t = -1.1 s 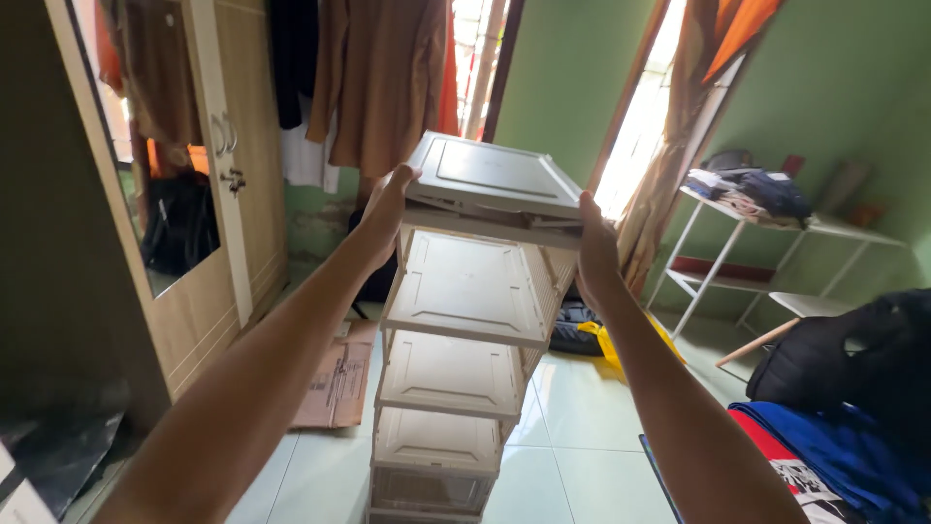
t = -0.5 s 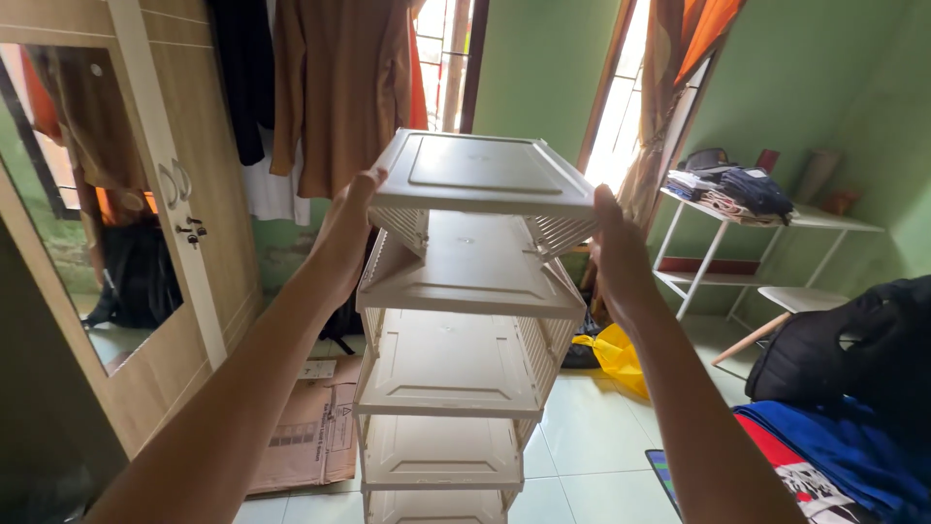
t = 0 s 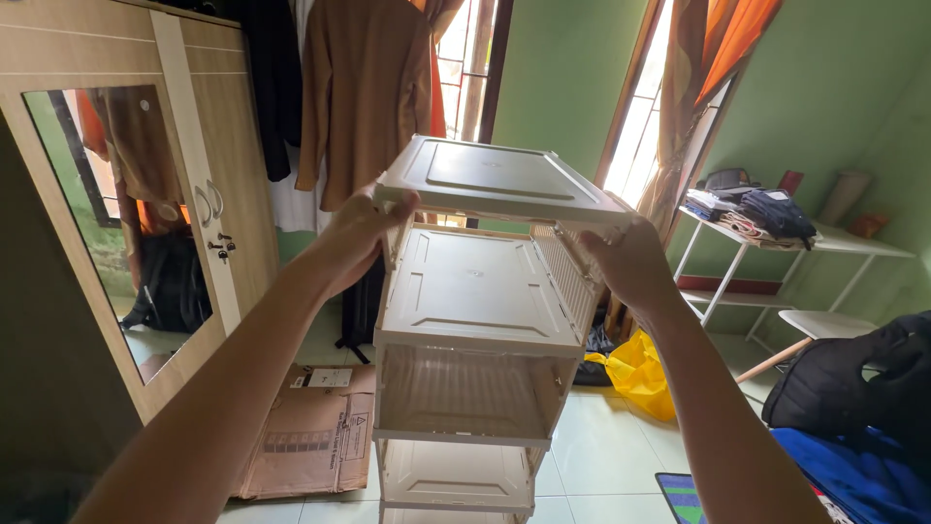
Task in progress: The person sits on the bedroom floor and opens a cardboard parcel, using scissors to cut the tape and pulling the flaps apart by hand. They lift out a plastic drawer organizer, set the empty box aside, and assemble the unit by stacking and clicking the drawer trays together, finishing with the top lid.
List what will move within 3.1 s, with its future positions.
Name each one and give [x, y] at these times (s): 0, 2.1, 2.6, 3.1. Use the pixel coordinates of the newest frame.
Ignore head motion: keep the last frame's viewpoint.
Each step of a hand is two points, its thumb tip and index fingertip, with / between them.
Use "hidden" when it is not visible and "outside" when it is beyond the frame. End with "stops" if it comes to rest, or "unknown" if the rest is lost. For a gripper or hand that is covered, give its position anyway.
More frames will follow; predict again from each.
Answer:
white plastic drawer organizer: [473, 327] [483, 368] [485, 375] [480, 386]
left hand: [418, 194]/[411, 191] outside [436, 499]/[402, 475] [405, 443]/[423, 424]
right hand: [576, 236]/[585, 217] [603, 226]/[641, 194] unknown

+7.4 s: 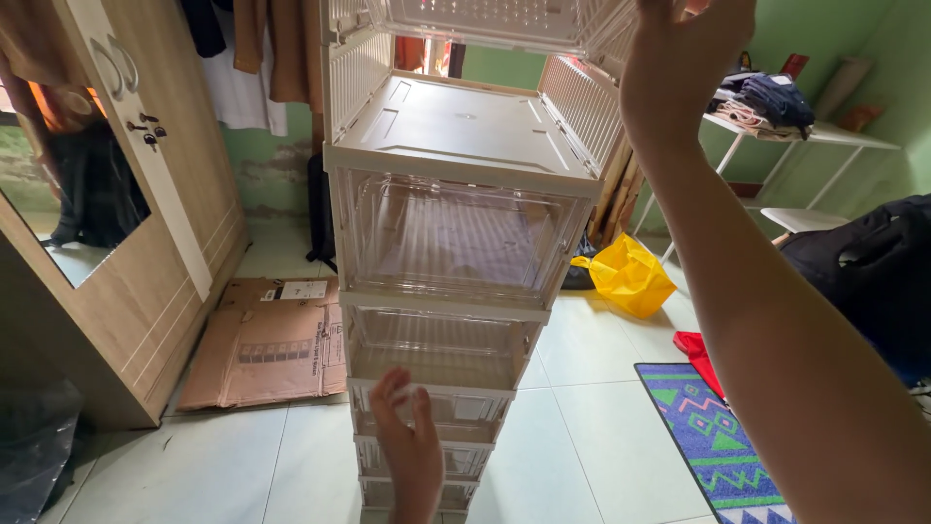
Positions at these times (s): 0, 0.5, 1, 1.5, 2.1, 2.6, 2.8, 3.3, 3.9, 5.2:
white plastic drawer organizer: [454, 262] [466, 219] [461, 198] [473, 190] [465, 205] [466, 205] [465, 213] [465, 214] [463, 213] [460, 195]
left hand: [421, 394]/[402, 376] [326, 123]/[279, 72] [379, 72]/[356, 44] [416, 25]/[407, 45] [360, 57]/[349, 46] [334, 23]/[348, 24] [337, 25]/[349, 33] [361, 77]/[350, 53] [385, 119]/[349, 73] [357, 183]/[322, 164]
right hand: outside [602, 39]/outside [582, 69]/[605, 30] [582, 46]/outside [594, 108]/[621, 49] [611, 89]/[604, 73] [614, 85]/[608, 62] [589, 115]/[617, 65] [582, 128]/[607, 85] [565, 149]/[549, 148]

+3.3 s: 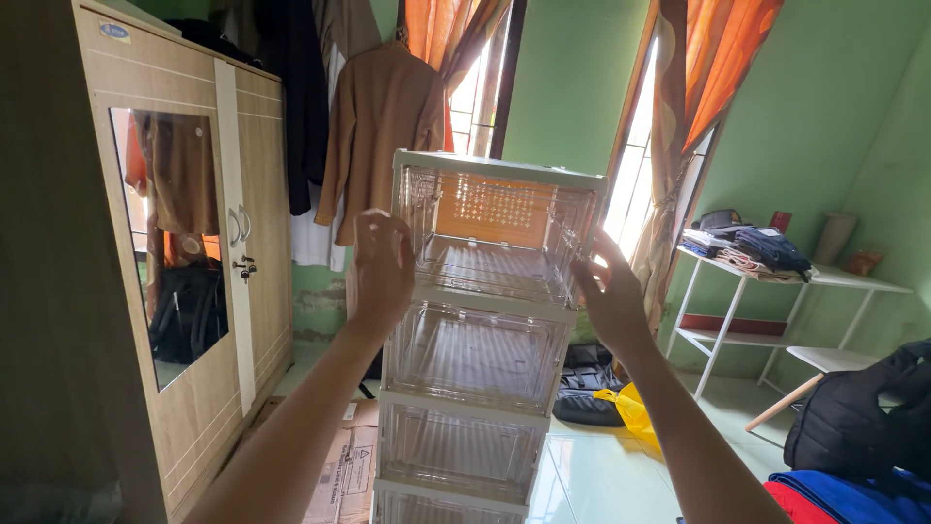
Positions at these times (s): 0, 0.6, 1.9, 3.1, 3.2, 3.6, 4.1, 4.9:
white plastic drawer organizer: [480, 335] [479, 335] [480, 320] [480, 321] [482, 324] [501, 346] [510, 374] [496, 373]
left hand: [408, 235]/[403, 220] [422, 262]/[400, 231] [397, 308]/[372, 293] [342, 281]/[358, 294] [326, 293]/[336, 295] [404, 381]/[369, 360] [405, 302]/[383, 294] [424, 348]/[390, 298]
right hand: [577, 261]/[596, 227] [573, 271]/[591, 239] [571, 284]/[559, 284] [591, 360]/[584, 361] [590, 361]/[585, 361] [603, 388]/[603, 384] [546, 473]/[554, 460] [416, 421]/[415, 410]

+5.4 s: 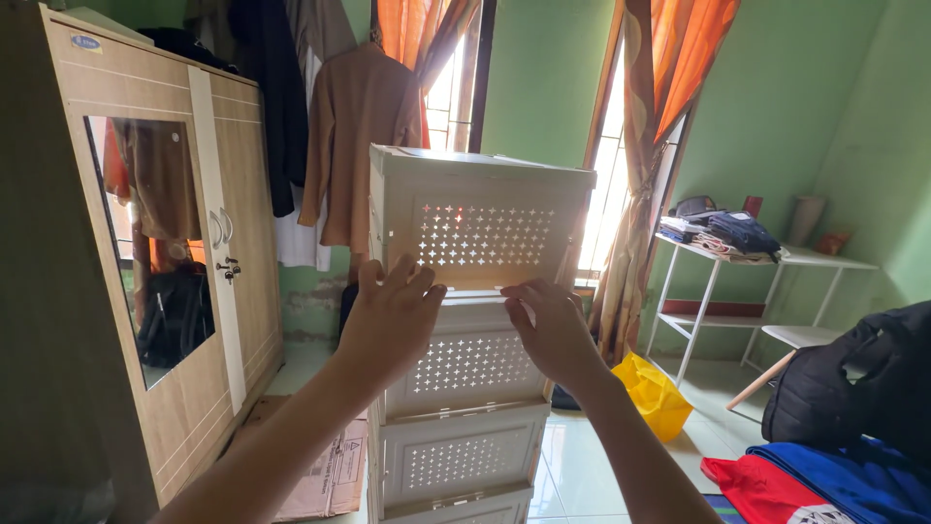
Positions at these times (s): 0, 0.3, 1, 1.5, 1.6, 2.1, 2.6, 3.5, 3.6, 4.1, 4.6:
white plastic drawer organizer: [468, 332] [470, 334] [470, 331] [469, 326] [469, 326] [471, 327] [473, 327] [456, 331] [454, 333] [445, 331] [447, 337]
left hand: [424, 310]/[433, 294] [436, 315]/[448, 305] [393, 260]/[399, 206] [394, 273]/[377, 202] [396, 273]/[377, 203] [403, 278]/[376, 204] [398, 292]/[420, 248] [536, 280]/[543, 271] [534, 284]/[544, 272] [547, 291]/[555, 276] [560, 271]/[574, 279]
right hand: [514, 304]/[507, 293] [505, 307]/[496, 299] [558, 283]/[567, 257] [554, 292]/[562, 257] [549, 292]/[563, 253] [558, 274]/[583, 253] [577, 252]/[583, 244] [567, 256]/[571, 242] [565, 257]/[568, 242] [558, 260]/[557, 245] [568, 260]/[563, 247]

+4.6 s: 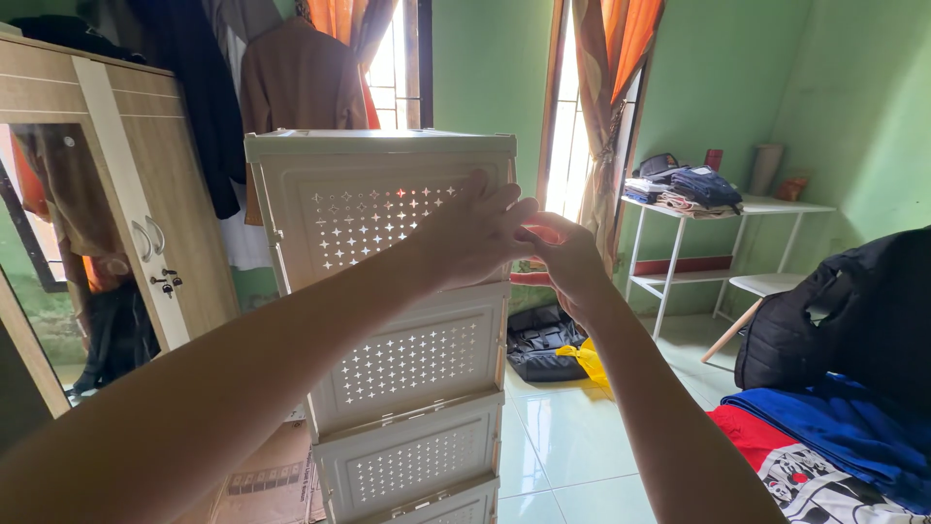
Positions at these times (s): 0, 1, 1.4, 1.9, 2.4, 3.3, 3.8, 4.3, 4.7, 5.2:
white plastic drawer organizer: [400, 327] [413, 318] [416, 315] [423, 314] [425, 312] [427, 306] [434, 258] [398, 242] [404, 261] [448, 262]
left hand: [512, 245]/[528, 251] [330, 243]/[282, 200] [324, 250]/[287, 205] [330, 250]/[293, 209] [332, 252]/[299, 209] [337, 250]/[301, 205] [338, 259]/[299, 207] [297, 267]/[268, 227] [297, 249]/[264, 237] [340, 240]/[332, 211]
right hand: [521, 232]/[516, 218] [502, 249]/[520, 227] [497, 248]/[527, 216] [510, 239]/[533, 205] [526, 231]/[533, 209] [541, 212]/[548, 194] [576, 222]/[586, 197] [556, 231]/[571, 204] [521, 223]/[537, 198] [540, 207]/[556, 185]

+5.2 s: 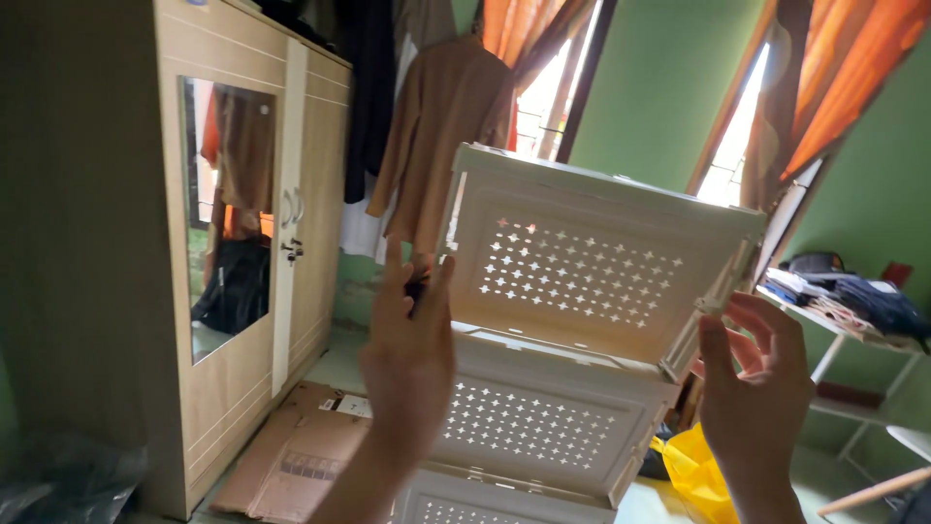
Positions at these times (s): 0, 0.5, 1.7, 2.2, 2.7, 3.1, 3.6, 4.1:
white plastic drawer organizer: [553, 349] [560, 353] [538, 378] [542, 363] [571, 337] [573, 339] [560, 360] [491, 345]
left hand: [438, 297]/[440, 262] [475, 289]/[448, 248] [460, 315]/[426, 281] [470, 374]/[472, 352] [440, 448]/[441, 407] [362, 230]/[374, 228] [398, 256]/[418, 266] [352, 287]/[350, 280]
right hand: [703, 322]/[733, 299] [702, 310]/[730, 290] [603, 346]/[632, 308] [554, 402]/[548, 379] [550, 503]/[552, 454] [532, 491]/[545, 459] [544, 474]/[552, 447] [627, 440]/[632, 415]

